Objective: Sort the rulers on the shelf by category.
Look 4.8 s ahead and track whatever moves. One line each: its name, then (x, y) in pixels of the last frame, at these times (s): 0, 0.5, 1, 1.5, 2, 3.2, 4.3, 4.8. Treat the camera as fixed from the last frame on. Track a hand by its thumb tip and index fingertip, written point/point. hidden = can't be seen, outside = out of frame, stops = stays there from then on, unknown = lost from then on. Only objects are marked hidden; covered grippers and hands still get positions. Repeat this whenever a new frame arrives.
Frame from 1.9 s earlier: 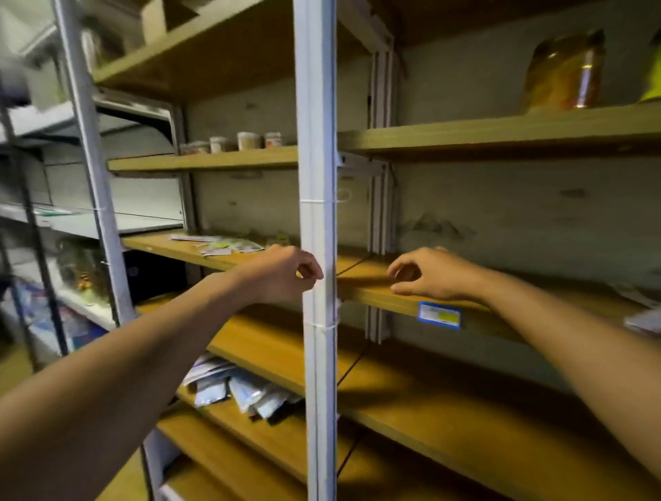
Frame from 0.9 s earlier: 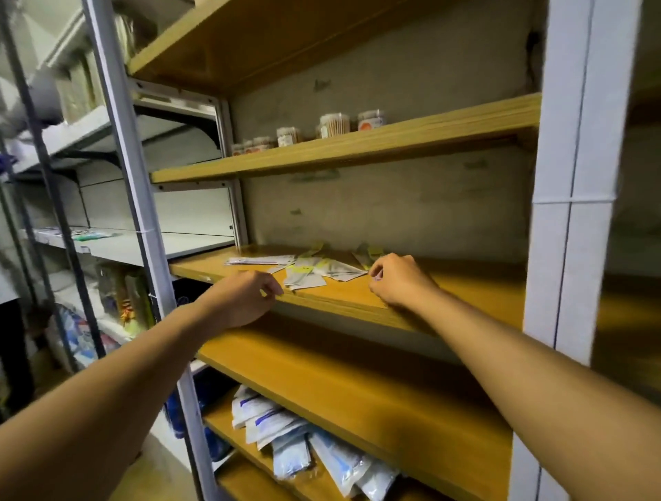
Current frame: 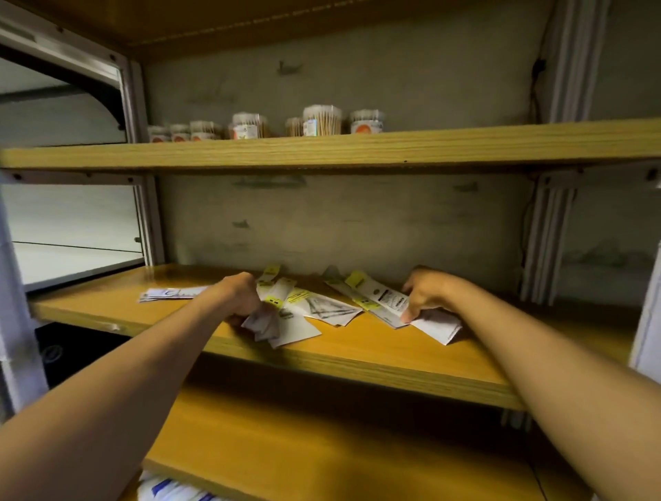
ruler in yellow-labelled sleeve: (268, 307) (287, 279) (439, 294) hidden hidden outside outside hidden
ruler in white barcode sleeve with yellow top: (403, 307) (417, 300) (562, 321) hidden hidden outside hidden hidden
left hand: (273, 311)/(253, 311) (286, 287)/(288, 288) (443, 326)/(459, 300) outside outside outside outside outside
right hand: (404, 320)/(407, 303) (425, 299)/(422, 288) (550, 356)/(543, 314) unknown

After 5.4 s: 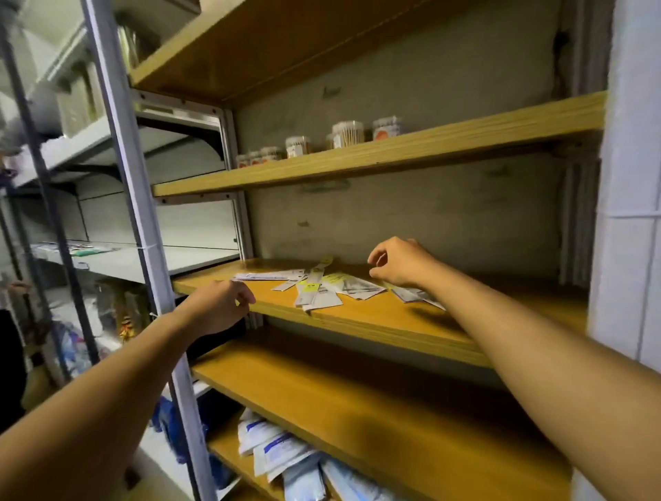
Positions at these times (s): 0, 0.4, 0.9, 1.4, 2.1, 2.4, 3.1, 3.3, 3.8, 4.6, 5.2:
short ruler in white pack with blue print: (271, 275) (271, 275) (278, 273) (277, 261) (516, 294) outside hidden hidden outside outside hidden
set square pack with yellow header: (353, 285) (353, 285) (346, 278) (362, 257) outside hidden hidden hidden hidden hidden hidden
left hand: (244, 302)/(256, 301) (251, 280)/(261, 278) (272, 275)/(278, 270) (279, 265)/(284, 259) (514, 276)/(553, 264) outside unknown
right hand: (368, 271)/(366, 263) (339, 284)/(351, 279) (341, 287)/(359, 266) (370, 262)/(380, 247) outside unknown

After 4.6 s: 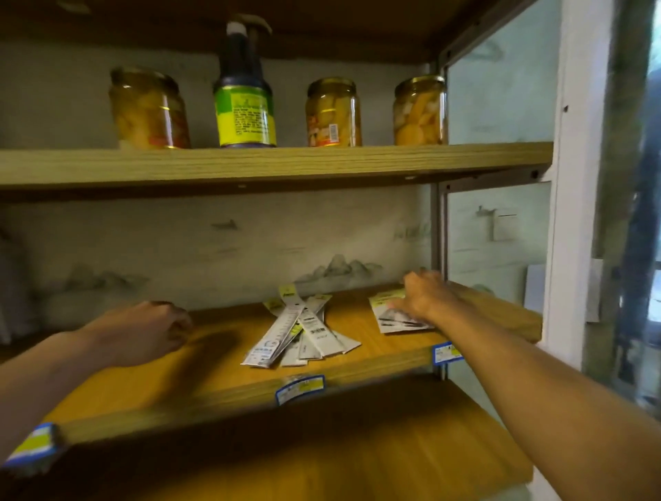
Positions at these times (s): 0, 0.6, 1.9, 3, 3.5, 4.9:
ruler in yellow-labelled sleeve: outside outside outside outside outside (75, 386)
left hand: (189, 337)/(198, 327) outside outside outside outside (26, 419)/(57, 413)
right hand: (385, 300)/(403, 288) (7, 384)/(29, 357) outside outside outside outside/(208, 480)

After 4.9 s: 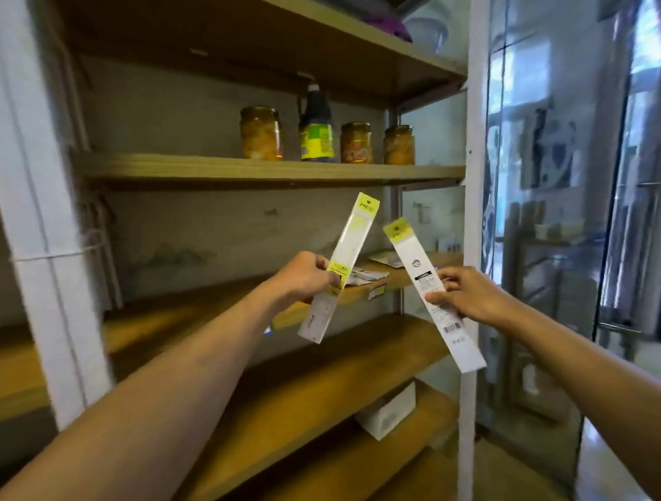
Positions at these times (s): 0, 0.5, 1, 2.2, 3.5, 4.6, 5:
ruler in white barcode sleeve with yellow top: (434, 294) (434, 281) (384, 248) (365, 271) stops
left hand: (338, 277)/(339, 278) (348, 268)/(344, 267) (346, 262)/(338, 266) (217, 336)/(229, 327) unknown
right hand: (425, 295)/(422, 277) (429, 280)/(425, 266) (377, 248)/(377, 240) (268, 299)/(254, 293) outside outside outside

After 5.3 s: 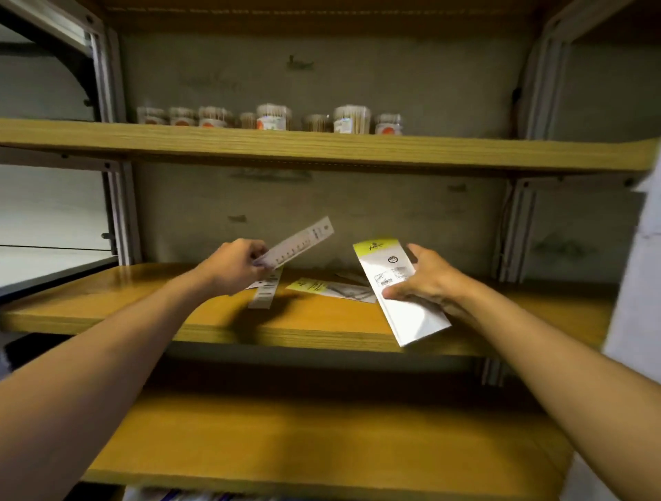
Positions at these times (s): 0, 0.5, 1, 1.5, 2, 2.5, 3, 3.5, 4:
short ruler in white pack with blue print: (283, 251) (515, 255) outside outside outside outside outside outside hidden
wide white set square pack with yellow top: (400, 291) (621, 283) outside outside outside outside outside outside hidden
left hand: (272, 266)/(274, 256) (512, 279)/(517, 268) outside outside outside outside outside outside outside
right hand: (381, 300)/(401, 252) (600, 292)/(598, 269) outside outside outside outside outside outside outside

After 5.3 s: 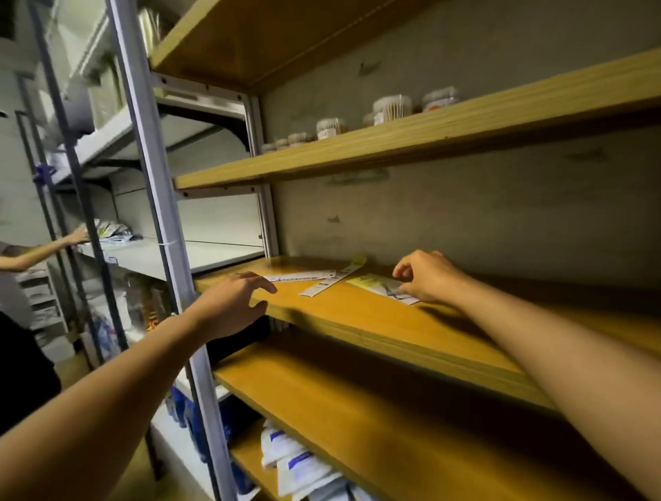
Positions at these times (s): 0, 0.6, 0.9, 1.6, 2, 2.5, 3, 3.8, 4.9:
short ruler in white pack with blue print: (301, 276) (302, 276) (296, 280) (339, 251) (591, 254) hidden hidden hidden hidden
set square pack with yellow header: (385, 288) (395, 286) (401, 287) (457, 253) outside hidden hidden hidden hidden
left hand: (266, 302)/(278, 287) (287, 275)/(287, 276) (281, 275)/(287, 276) (320, 261)/(328, 255) (543, 289)/(578, 259) unknown
right hand: (396, 289)/(392, 275) (395, 291)/(402, 274) (396, 295)/(410, 281) (459, 265)/(468, 250) outside unknown

